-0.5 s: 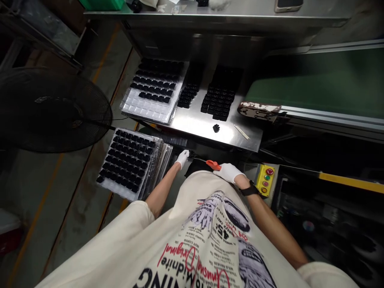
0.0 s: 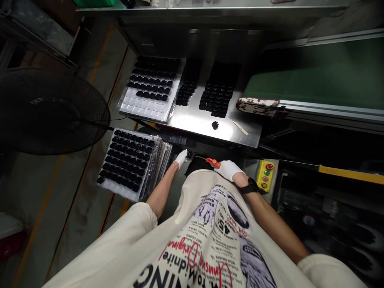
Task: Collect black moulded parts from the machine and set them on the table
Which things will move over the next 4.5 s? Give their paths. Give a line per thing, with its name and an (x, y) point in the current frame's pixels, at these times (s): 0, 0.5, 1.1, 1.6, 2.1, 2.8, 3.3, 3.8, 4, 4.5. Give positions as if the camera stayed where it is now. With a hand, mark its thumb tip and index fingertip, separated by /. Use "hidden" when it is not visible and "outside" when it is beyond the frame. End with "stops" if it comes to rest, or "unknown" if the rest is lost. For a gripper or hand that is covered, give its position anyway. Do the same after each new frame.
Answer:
red air blow gun: (212, 162) (210, 167) (210, 166) (211, 163) (213, 161) (211, 162) (213, 159) (214, 162) (215, 161) (226, 152)
small black moulded part: (188, 155) (187, 158) (187, 158) (190, 159) (193, 156) (189, 157) (190, 154) (194, 157) (194, 156) (192, 147)
right hand: (214, 169)/(218, 171) (212, 172)/(218, 173) (213, 170)/(218, 171) (213, 170)/(218, 171) (215, 168)/(219, 169) (214, 169)/(219, 170) (214, 167)/(220, 168) (215, 168)/(221, 169) (215, 167)/(222, 169) (225, 160)/(227, 164)

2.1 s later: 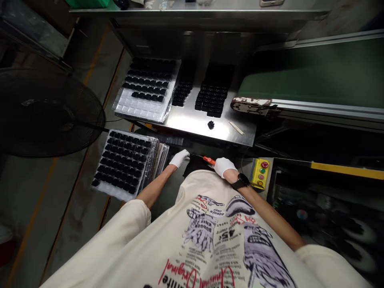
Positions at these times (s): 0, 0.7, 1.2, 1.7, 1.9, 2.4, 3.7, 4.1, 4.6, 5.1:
red air blow gun: (209, 160) (208, 161) (208, 158) (210, 160) (211, 160) (221, 150) (250, 115) stops
small black moulded part: (190, 156) (186, 157) (187, 153) (190, 156) (190, 156) (188, 147) (174, 122) (138, 121) (134, 117) (130, 111)
left hand: (189, 158)/(187, 156) (185, 153)/(185, 157) (186, 155)/(187, 156) (192, 156)/(188, 156) (191, 154)/(187, 155) (190, 145)/(188, 149) (176, 122)/(175, 125) (134, 98)/(138, 113) (133, 99)/(132, 111) (127, 91)/(128, 103)
right hand: (211, 167)/(216, 168) (210, 168)/(215, 169) (210, 166)/(216, 167) (211, 167)/(217, 168) (211, 166)/(218, 168) (220, 158)/(222, 162) (177, 120)/(179, 116) (137, 128)/(139, 111) (132, 128)/(136, 111) (128, 122)/(135, 108)

